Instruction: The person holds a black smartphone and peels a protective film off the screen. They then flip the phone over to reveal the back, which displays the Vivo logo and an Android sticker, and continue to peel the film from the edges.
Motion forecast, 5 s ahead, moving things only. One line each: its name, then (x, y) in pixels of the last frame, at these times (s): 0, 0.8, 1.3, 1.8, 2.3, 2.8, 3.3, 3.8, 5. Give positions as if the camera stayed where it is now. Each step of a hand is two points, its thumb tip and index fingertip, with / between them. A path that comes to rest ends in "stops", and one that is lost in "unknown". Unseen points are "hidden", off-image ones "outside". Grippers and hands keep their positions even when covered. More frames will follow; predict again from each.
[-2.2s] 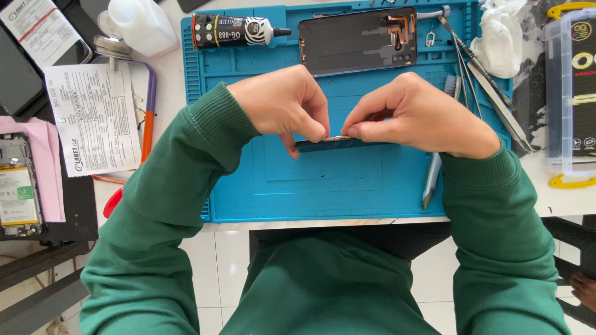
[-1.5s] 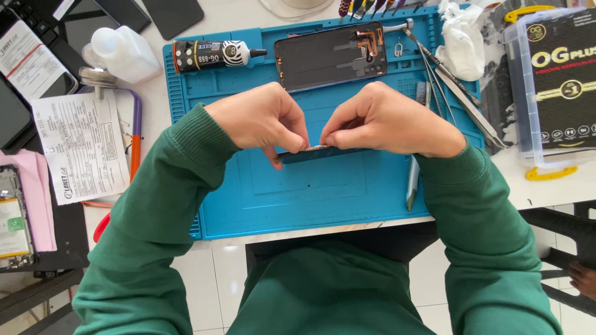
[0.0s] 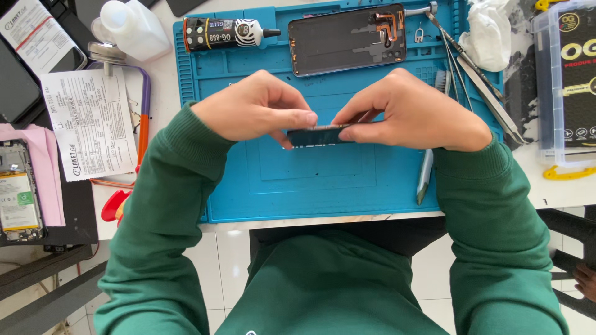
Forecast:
black smartphone with OG Plus film: (326, 137) (309, 86) (321, 92) (321, 93) (314, 89) (314, 90) (315, 90) (313, 90) (351, 96)
left hand: (316, 125)/(318, 135) (352, 135)/(283, 68) (356, 147)/(296, 70) (357, 149)/(297, 71) (354, 143)/(290, 70) (353, 146)/(293, 71) (352, 146)/(293, 71) (352, 144)/(288, 69) (323, 95)/(342, 84)
right hand: (342, 143)/(333, 133) (358, 81)/(342, 71) (355, 91)/(350, 85) (355, 92)/(350, 85) (349, 100)/(343, 91) stops

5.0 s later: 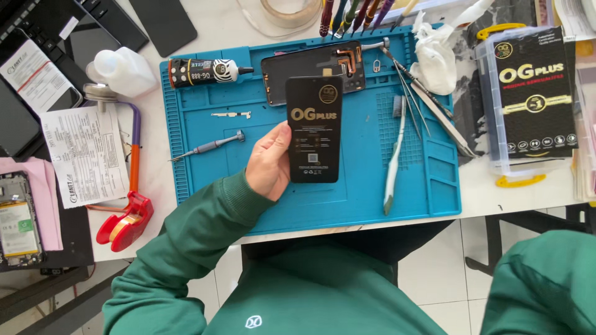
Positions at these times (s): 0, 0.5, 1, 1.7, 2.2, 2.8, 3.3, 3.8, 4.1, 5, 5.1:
black smartphone with OG Plus film: (314, 128) (310, 120) (310, 132) (310, 144) (306, 151) (311, 159) (308, 162) (310, 166) (310, 166) (307, 165) (305, 159)
left hand: (289, 129)/(306, 118) (285, 121)/(301, 111) (285, 134)/(297, 125) (286, 141)/(306, 141) (280, 146)/(302, 147) (289, 143)/(306, 142) (283, 142)/(327, 147) (287, 144)/(332, 152) (287, 143)/(331, 151) (269, 132)/(325, 143) (266, 132)/(322, 142)

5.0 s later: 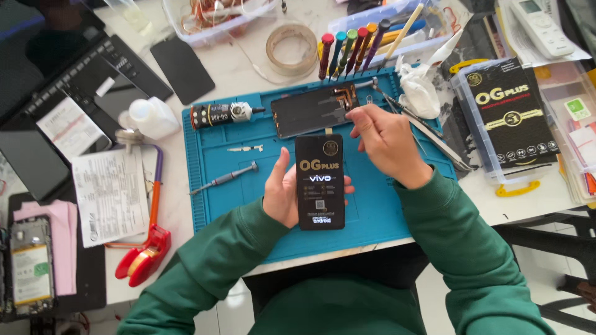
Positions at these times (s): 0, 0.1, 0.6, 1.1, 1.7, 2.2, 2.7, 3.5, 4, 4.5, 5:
black smartphone with OG Plus film: (320, 181) (318, 176) (311, 176) (309, 171) (307, 169) (309, 171) (314, 172) (325, 146) (325, 151) (316, 144) (319, 146)
left hand: (284, 154)/(334, 161) (282, 153)/(332, 160) (274, 153)/(327, 155) (275, 153)/(324, 150) (272, 150)/(321, 148) (275, 151)/(324, 148) (279, 154)/(322, 150) (302, 165)/(306, 150) (301, 169)/(309, 158) (296, 165)/(303, 154) (298, 166)/(305, 155)
right hand: (356, 114)/(348, 129) (361, 117)/(351, 142) (344, 191)/(347, 188) (339, 173)/(344, 173) (343, 188)/(330, 192) (341, 191)/(324, 193) (339, 191)/(329, 197) (344, 170)/(337, 173) (347, 177)/(338, 179) (348, 165)/(327, 159) (345, 168)/(329, 162)

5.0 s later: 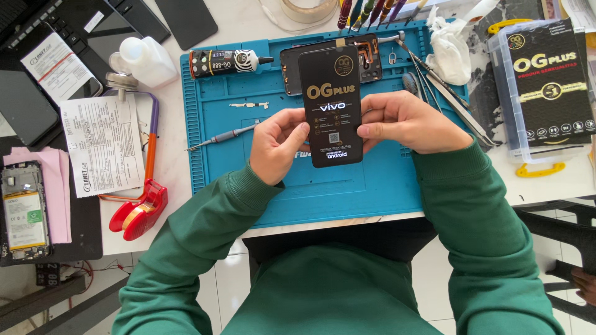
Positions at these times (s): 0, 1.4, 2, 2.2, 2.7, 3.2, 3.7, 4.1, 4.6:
black smartphone with OG Plus film: (332, 107) (335, 118) (323, 117) (324, 119) (306, 121) (315, 133) stops
left hand: (307, 127)/(315, 116) (304, 132)/(319, 123) (323, 144)/(332, 126) (323, 144)/(330, 127) (330, 155)/(291, 93) (345, 169)/(288, 88) (341, 168)/(288, 87) (337, 169)/(285, 89) (332, 169)/(283, 91)
right hand: (359, 134)/(341, 126) (357, 146)/(348, 140) (347, 142)/(336, 138) (347, 145)/(337, 138) (336, 146)/(325, 130) (343, 124)/(339, 121) stops

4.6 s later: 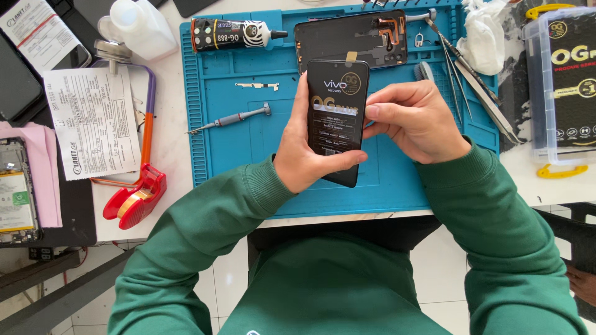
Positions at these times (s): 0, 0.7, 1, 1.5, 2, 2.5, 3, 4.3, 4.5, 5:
left hand: (352, 162)/(300, 71) (354, 161)/(301, 71) (350, 161)/(300, 71) (356, 163)/(306, 70) (364, 168)/(318, 70) (359, 168)/(316, 71) (362, 165)/(309, 71) (361, 157)/(299, 64) (358, 153)/(292, 62) (363, 167)/(314, 72)
right hand: (369, 114)/(363, 110) (369, 114)/(365, 109) (370, 113)/(365, 109) (370, 111)/(364, 109) (373, 108)/(365, 110) (374, 108)/(366, 111) (369, 117)/(360, 112) (361, 125)/(355, 120) (361, 123)/(354, 117) (368, 117)/(360, 112)

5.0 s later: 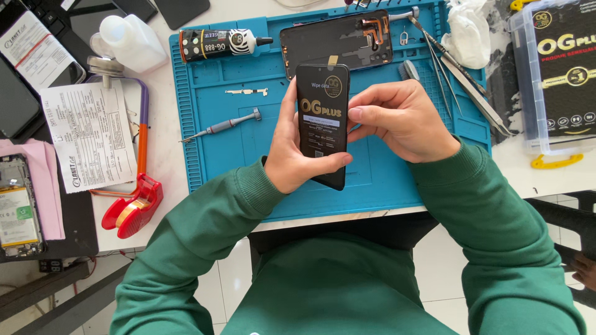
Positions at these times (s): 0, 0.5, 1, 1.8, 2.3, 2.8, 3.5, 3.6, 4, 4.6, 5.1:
black smartphone with OG Plus film: (322, 125) (321, 123) (320, 124) (318, 122) (318, 121) (319, 109) stops
left hand: (351, 167)/(298, 76) (349, 163)/(294, 73) (351, 165)/(295, 75) (350, 164)/(293, 75) (349, 160)/(287, 73) (293, 113)/(287, 72) (309, 131)/(286, 73) (309, 131)/(286, 73) (306, 128)/(286, 73) (309, 122)/(288, 74) (307, 132)/(288, 72)
right hand: (353, 117)/(345, 112) (352, 125)/(346, 118) (351, 130)/(348, 121) (352, 129)/(348, 118) (351, 126)/(344, 115) (356, 108)/(347, 103) stops

